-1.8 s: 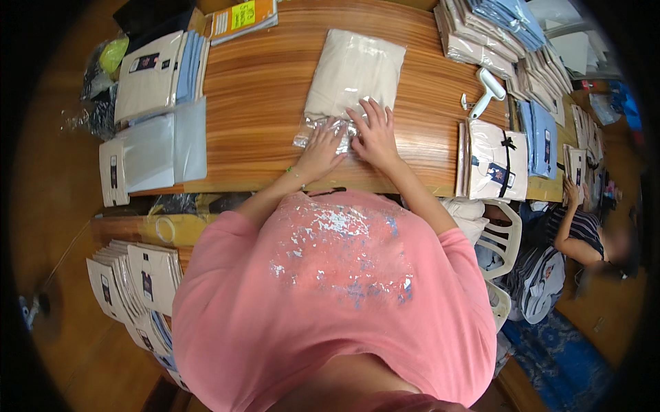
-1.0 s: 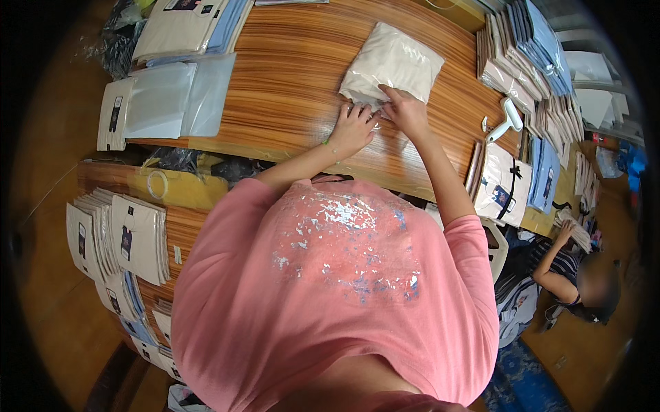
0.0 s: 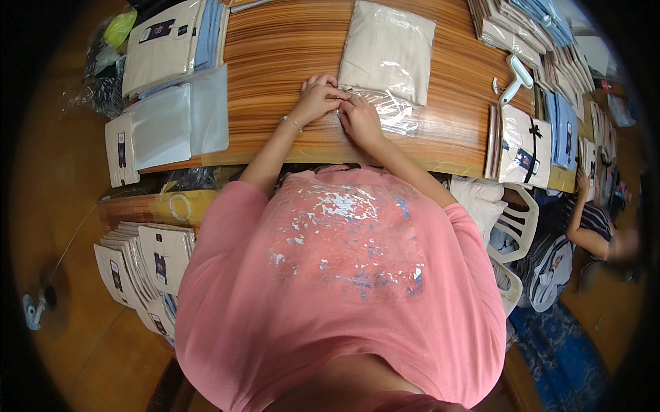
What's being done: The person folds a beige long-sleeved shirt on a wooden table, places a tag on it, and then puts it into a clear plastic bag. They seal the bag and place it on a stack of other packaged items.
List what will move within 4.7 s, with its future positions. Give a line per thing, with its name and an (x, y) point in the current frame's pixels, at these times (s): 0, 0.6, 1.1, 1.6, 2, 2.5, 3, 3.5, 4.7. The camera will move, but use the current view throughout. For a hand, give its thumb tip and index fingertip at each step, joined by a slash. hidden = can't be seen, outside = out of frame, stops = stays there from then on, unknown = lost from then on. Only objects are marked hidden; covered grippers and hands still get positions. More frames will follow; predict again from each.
left hand: (339, 101)/(344, 98) (386, 88)/(403, 80) (385, 99)/(404, 93) unknown
right hand: (343, 112)/(344, 107) (342, 120)/(341, 116) (344, 131)/(341, 124) (383, 128)/(384, 117) (385, 134)/(386, 131) (380, 149)/(379, 144) (406, 149)/(403, 136) (416, 153)/(416, 150) (410, 150)/(417, 143)

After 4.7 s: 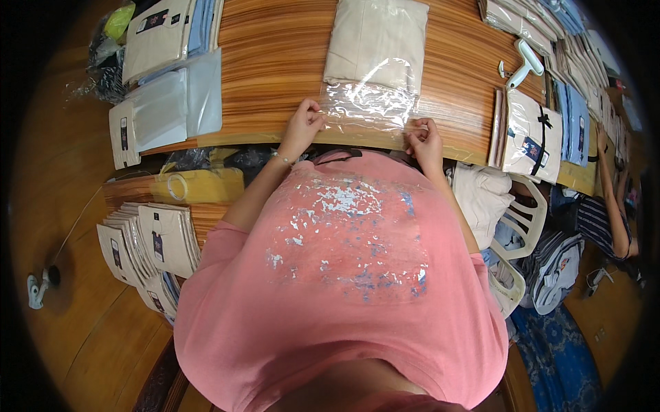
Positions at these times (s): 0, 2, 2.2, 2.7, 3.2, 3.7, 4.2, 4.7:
left hand: (326, 116)/(317, 111) (330, 49)/(331, 54) (330, 46)/(333, 52) (338, 22)/(342, 26) (341, 23)/(340, 30) (338, 23)/(339, 29) (343, 28)/(336, 31) (343, 29)/(335, 29)
right hand: (407, 132)/(415, 125) (423, 62)/(420, 62) (421, 60)/(419, 61) (424, 61)/(419, 60) (426, 58)/(421, 59) (428, 53)/(426, 58) (434, 54)/(436, 58) (417, 55)/(425, 54)

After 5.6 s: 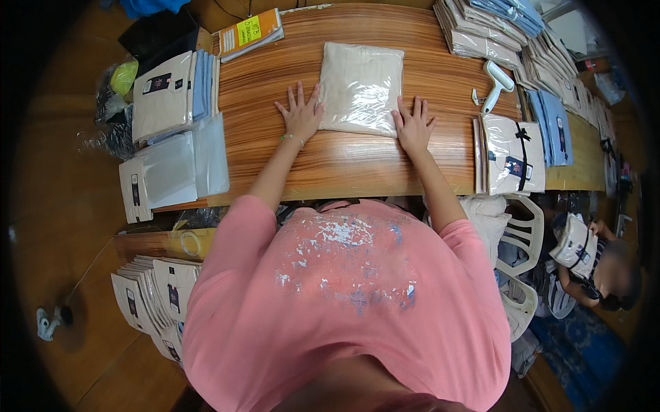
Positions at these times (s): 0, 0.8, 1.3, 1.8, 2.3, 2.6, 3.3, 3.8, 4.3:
beige shirt in clear plastic bag: (361, 88) (383, 57) (384, 59) (371, 84) (369, 84) (373, 62) (368, 84) stops
left hand: (320, 106)/(314, 88) (348, 74)/(344, 56) (340, 66)/(328, 47) (369, 115)/(361, 96) (336, 130)/(329, 104) (334, 92)/(331, 70) (360, 51)/(352, 39) (360, 62)/(358, 51) (354, 59)/(349, 47)
right hand: (396, 113)/(403, 100) (419, 76)/(418, 62) (445, 67)/(448, 57) (408, 104)/(411, 94) (403, 132)/(410, 112) (411, 93)/(409, 81) (369, 52)/(373, 39) (365, 61)/(366, 51) (365, 58)/(370, 45)

